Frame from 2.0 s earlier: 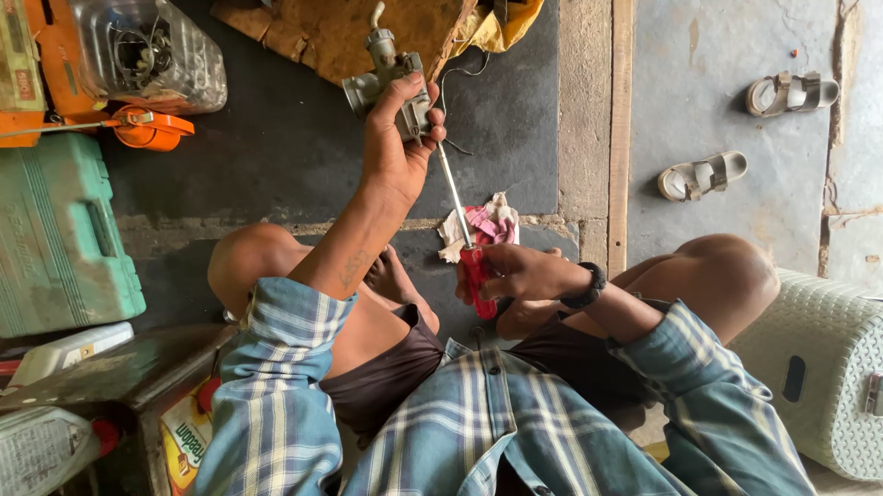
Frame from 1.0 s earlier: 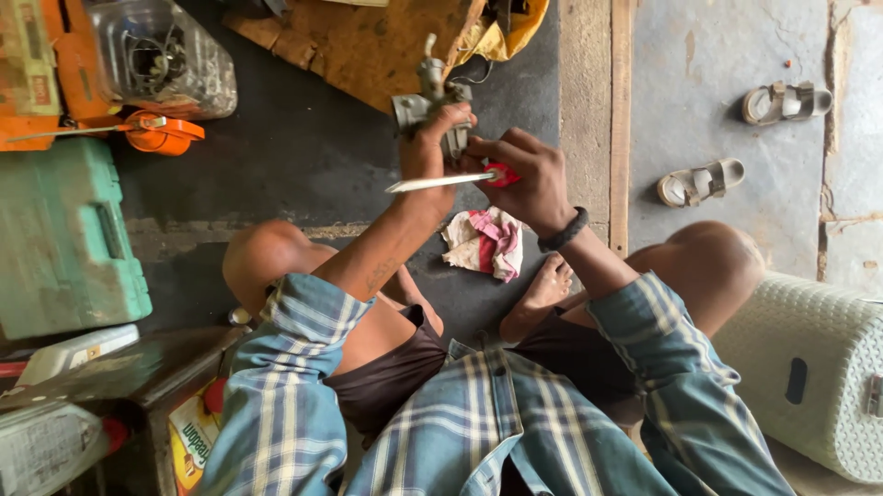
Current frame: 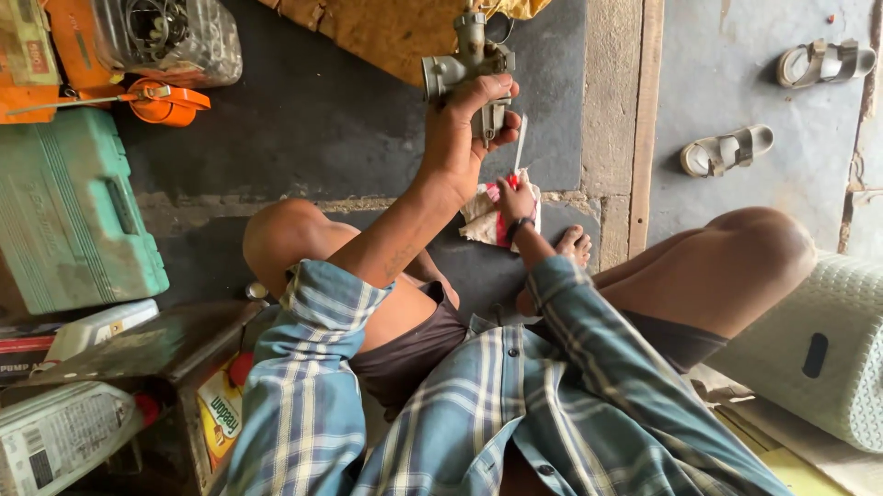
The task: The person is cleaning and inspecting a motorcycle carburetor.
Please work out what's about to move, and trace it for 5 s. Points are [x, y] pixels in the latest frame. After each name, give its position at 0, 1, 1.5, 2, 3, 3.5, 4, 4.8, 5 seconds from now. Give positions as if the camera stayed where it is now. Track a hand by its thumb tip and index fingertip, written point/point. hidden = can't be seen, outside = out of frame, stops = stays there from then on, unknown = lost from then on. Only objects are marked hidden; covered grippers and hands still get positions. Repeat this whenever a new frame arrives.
grey metal carburetor: [472, 69] [487, 60] [472, 55] [475, 76] [497, 108] [499, 116] [520, 109] [466, 130] [460, 131]
red-handled screwdriver: [517, 165] [548, 227] stops
left hand: [500, 83]/[504, 77] [516, 75]/[516, 73] [501, 64]/[502, 64] [501, 85]/[503, 84] [523, 131]/[515, 119] [503, 149]/[493, 104] [433, 117]/[450, 118] [413, 109]/[471, 111] [421, 105]/[469, 116]
right hand: [499, 178]/[504, 182] [686, 55]/[678, 57] [715, 132]/[710, 123] [741, 156]/[742, 135] [757, 202]/[759, 152] [508, 167]/[552, 101] [531, 146]/[534, 96] [485, 156]/[504, 131] [552, 102]/[539, 104]

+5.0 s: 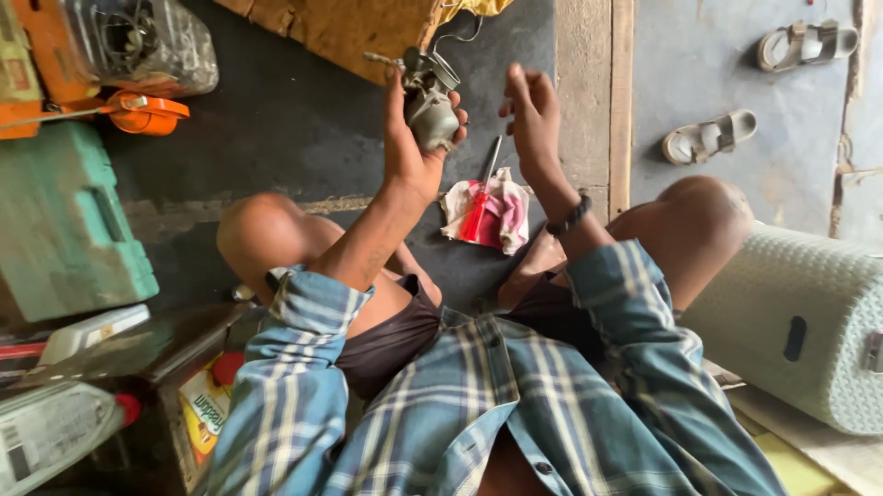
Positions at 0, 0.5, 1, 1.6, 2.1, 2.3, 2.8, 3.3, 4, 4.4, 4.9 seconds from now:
grey metal carburetor: [430, 99] [433, 80] [423, 78] [391, 51] [385, 53] [387, 54] [387, 56] [386, 57] [385, 56] [387, 57] [398, 71]
red-handled screwdriver: [483, 190] [489, 175] [530, 47] [454, 182] [446, 178] [451, 177] [458, 169] [456, 172] [456, 178] [457, 185] [453, 204]
left hand: [389, 74]/[439, 84] [380, 54]/[447, 66] [393, 43]/[424, 48] [346, 24]/[392, 28] [337, 27]/[392, 33] [340, 32]/[390, 35] [338, 25]/[384, 31] [341, 26]/[383, 36] [336, 30]/[381, 33] [340, 29]/[380, 32] [354, 40]/[401, 43]
right hand: [523, 69]/[512, 73] [472, 184]/[496, 184] [539, 74]/[515, 78] [476, 205]/[460, 194] [472, 206]/[458, 194] [474, 203]/[460, 193] [483, 194]/[472, 180] [483, 194]/[474, 177] [484, 200]/[463, 195] [485, 202]/[452, 204] [473, 242]/[442, 228]

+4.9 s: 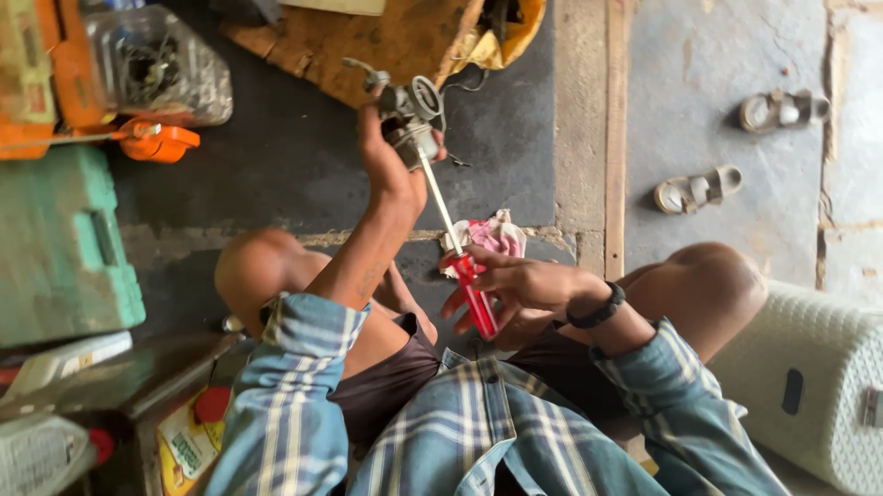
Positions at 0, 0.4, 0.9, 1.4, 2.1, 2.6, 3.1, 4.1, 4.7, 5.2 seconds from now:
right hand: [473, 279]/[443, 265] [485, 295]/[444, 282] [478, 308]/[447, 286] [478, 319]/[446, 289] [484, 321]/[449, 286] [479, 317]/[450, 289] [483, 323]/[445, 289] [484, 326]/[450, 289] [480, 328]/[452, 298] [477, 329]/[449, 294]

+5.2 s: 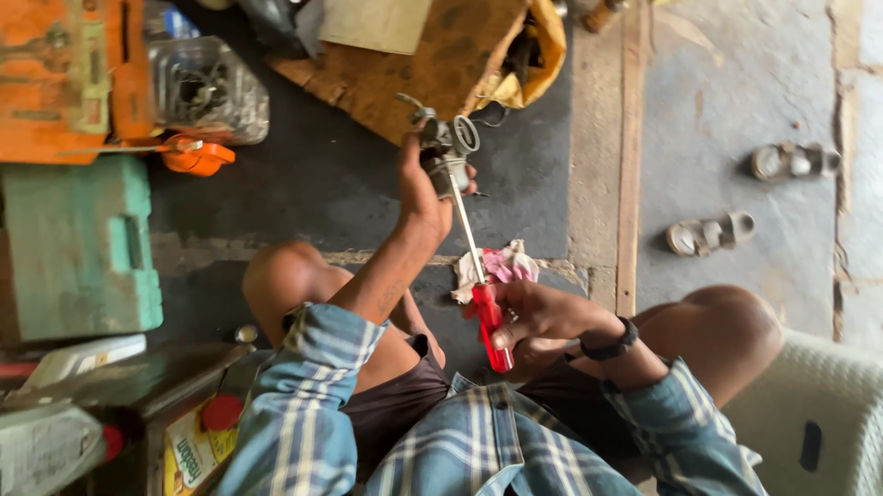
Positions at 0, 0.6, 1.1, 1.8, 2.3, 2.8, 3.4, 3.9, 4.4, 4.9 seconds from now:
right hand: [493, 349]/[466, 313] [496, 351]/[470, 324] [501, 354]/[464, 315] [498, 356]/[464, 323] [497, 350]/[461, 315] [494, 356]/[455, 315] [496, 343]/[459, 315] [494, 345]/[460, 311] [504, 358]/[466, 311] [506, 362]/[464, 316]

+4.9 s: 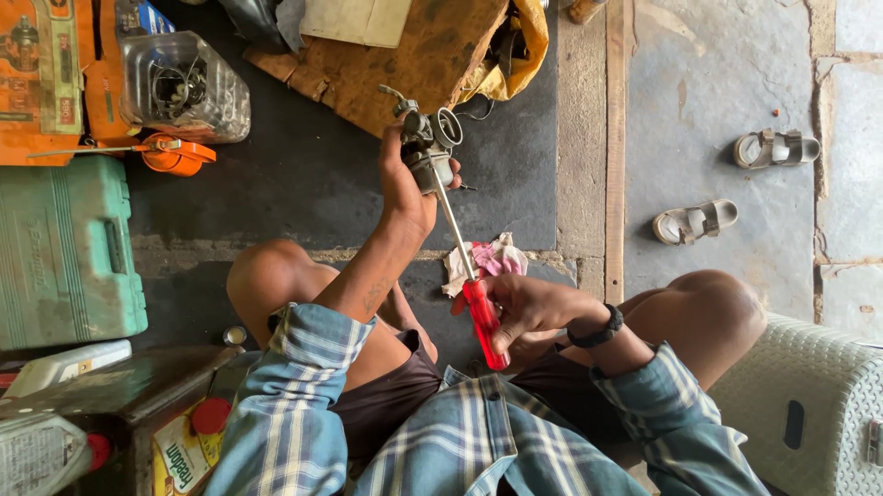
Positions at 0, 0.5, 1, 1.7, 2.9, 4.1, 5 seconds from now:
right hand: [498, 357]/[455, 312] [492, 347]/[448, 309] [484, 333]/[451, 314] [481, 340]/[457, 319] [482, 345]/[464, 325] [488, 348]/[458, 313] [490, 336]/[455, 309]

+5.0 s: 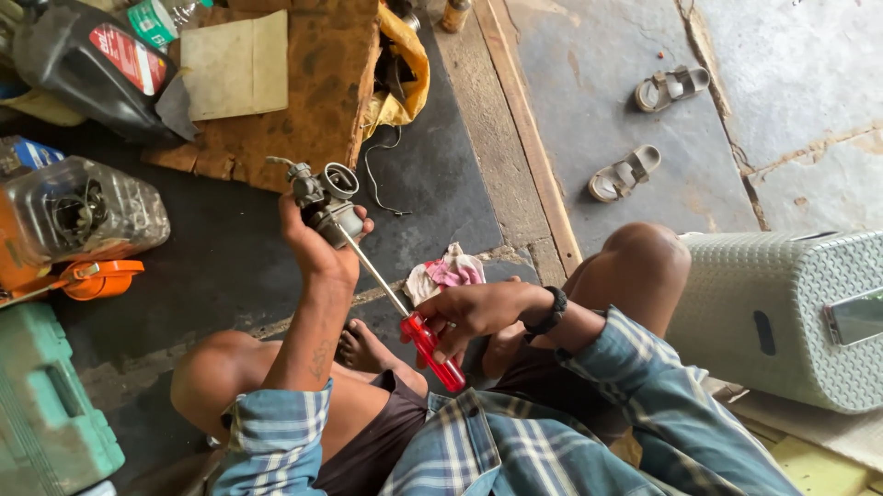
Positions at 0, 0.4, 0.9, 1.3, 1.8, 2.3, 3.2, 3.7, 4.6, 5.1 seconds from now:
grey metal carburetor: [327, 203] [323, 203] [321, 204] [324, 205] [323, 206] [320, 205] [310, 193] [312, 200] [324, 195] [315, 204]
left hand: [289, 188]/[324, 183] [278, 185]/[314, 180] [279, 190]/[313, 185] [282, 188]/[317, 181] [282, 191]/[316, 184] [279, 188]/[317, 180] [324, 207]/[311, 181] [324, 206]/[319, 183] [302, 195]/[316, 172] [240, 204]/[311, 184]
right hand: [439, 362]/[404, 345] [439, 357]/[408, 342] [435, 356]/[410, 344] [442, 367]/[423, 347] [444, 362]/[407, 346] [442, 371]/[416, 354] [443, 331]/[415, 351] [432, 331]/[407, 355] [426, 331]/[397, 346] [420, 341]/[395, 342]

